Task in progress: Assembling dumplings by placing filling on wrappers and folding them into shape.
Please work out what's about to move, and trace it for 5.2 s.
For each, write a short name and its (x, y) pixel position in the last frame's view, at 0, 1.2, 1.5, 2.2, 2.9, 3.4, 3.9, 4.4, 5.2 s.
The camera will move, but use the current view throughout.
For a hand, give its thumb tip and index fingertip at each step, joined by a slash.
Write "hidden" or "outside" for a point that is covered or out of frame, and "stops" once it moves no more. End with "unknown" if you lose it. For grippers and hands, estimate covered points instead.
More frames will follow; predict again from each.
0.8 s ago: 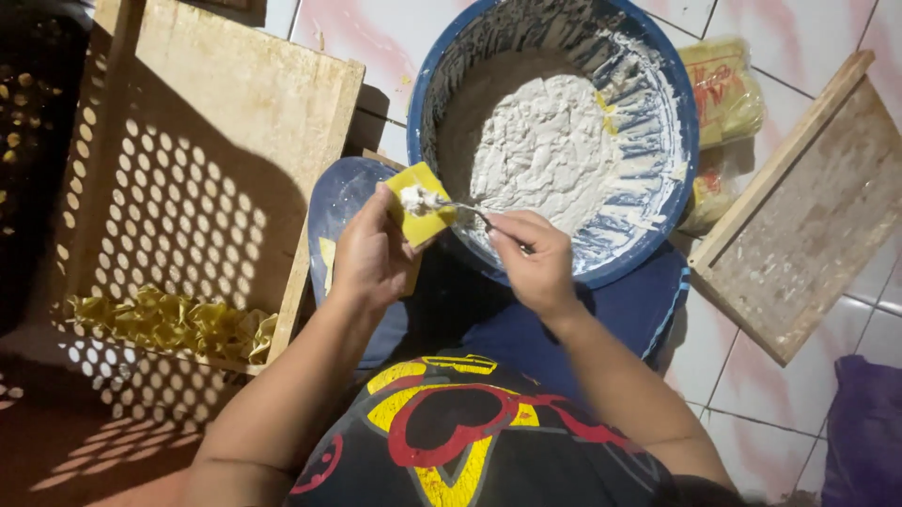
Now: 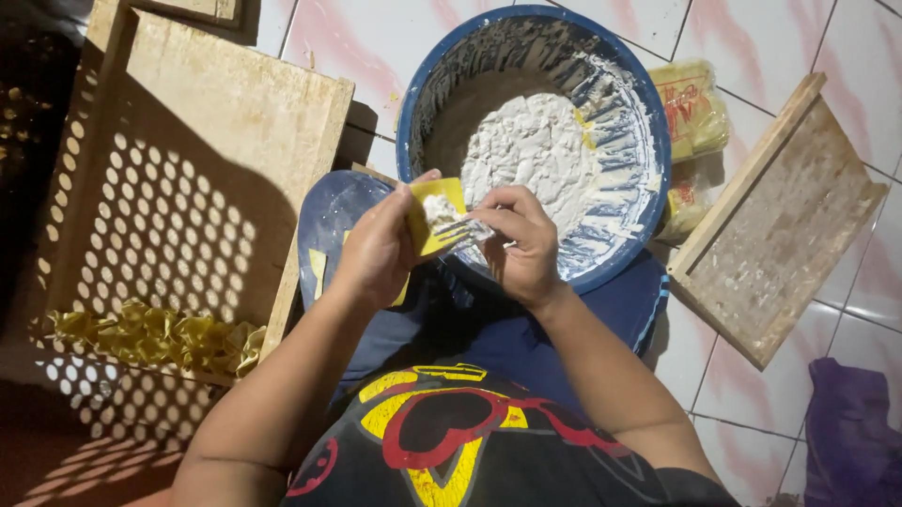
metal fork: (462, 228) (458, 240) (466, 233) (475, 224) (452, 233) (470, 214) (500, 213) (503, 231) (491, 225)
yellow dumpling wrapper with filling: (438, 214) (439, 230) (439, 235) (453, 231) (386, 237) (82, 306) hidden hidden hidden
yellow square dumpling wrapper: hidden hidden hidden (360, 260) (360, 260) (360, 260) (360, 260) (386, 256) (354, 218)
left hand: (403, 183)/(437, 178) (445, 233)/(443, 214) (443, 227)/(443, 216) (452, 233)/(449, 218) (393, 250)/(383, 225) (90, 299)/(94, 292) (147, 276)/(133, 270) (400, 295)/(407, 285) (324, 217)/(337, 212)
right hand: (465, 221)/(466, 213) (446, 226)/(444, 224) (457, 228)/(457, 216) (447, 252)/(461, 228) (441, 232)/(443, 237) (456, 226)/(453, 237) (522, 233)/(518, 221) (521, 239)/(517, 242) (505, 244)/(498, 235)

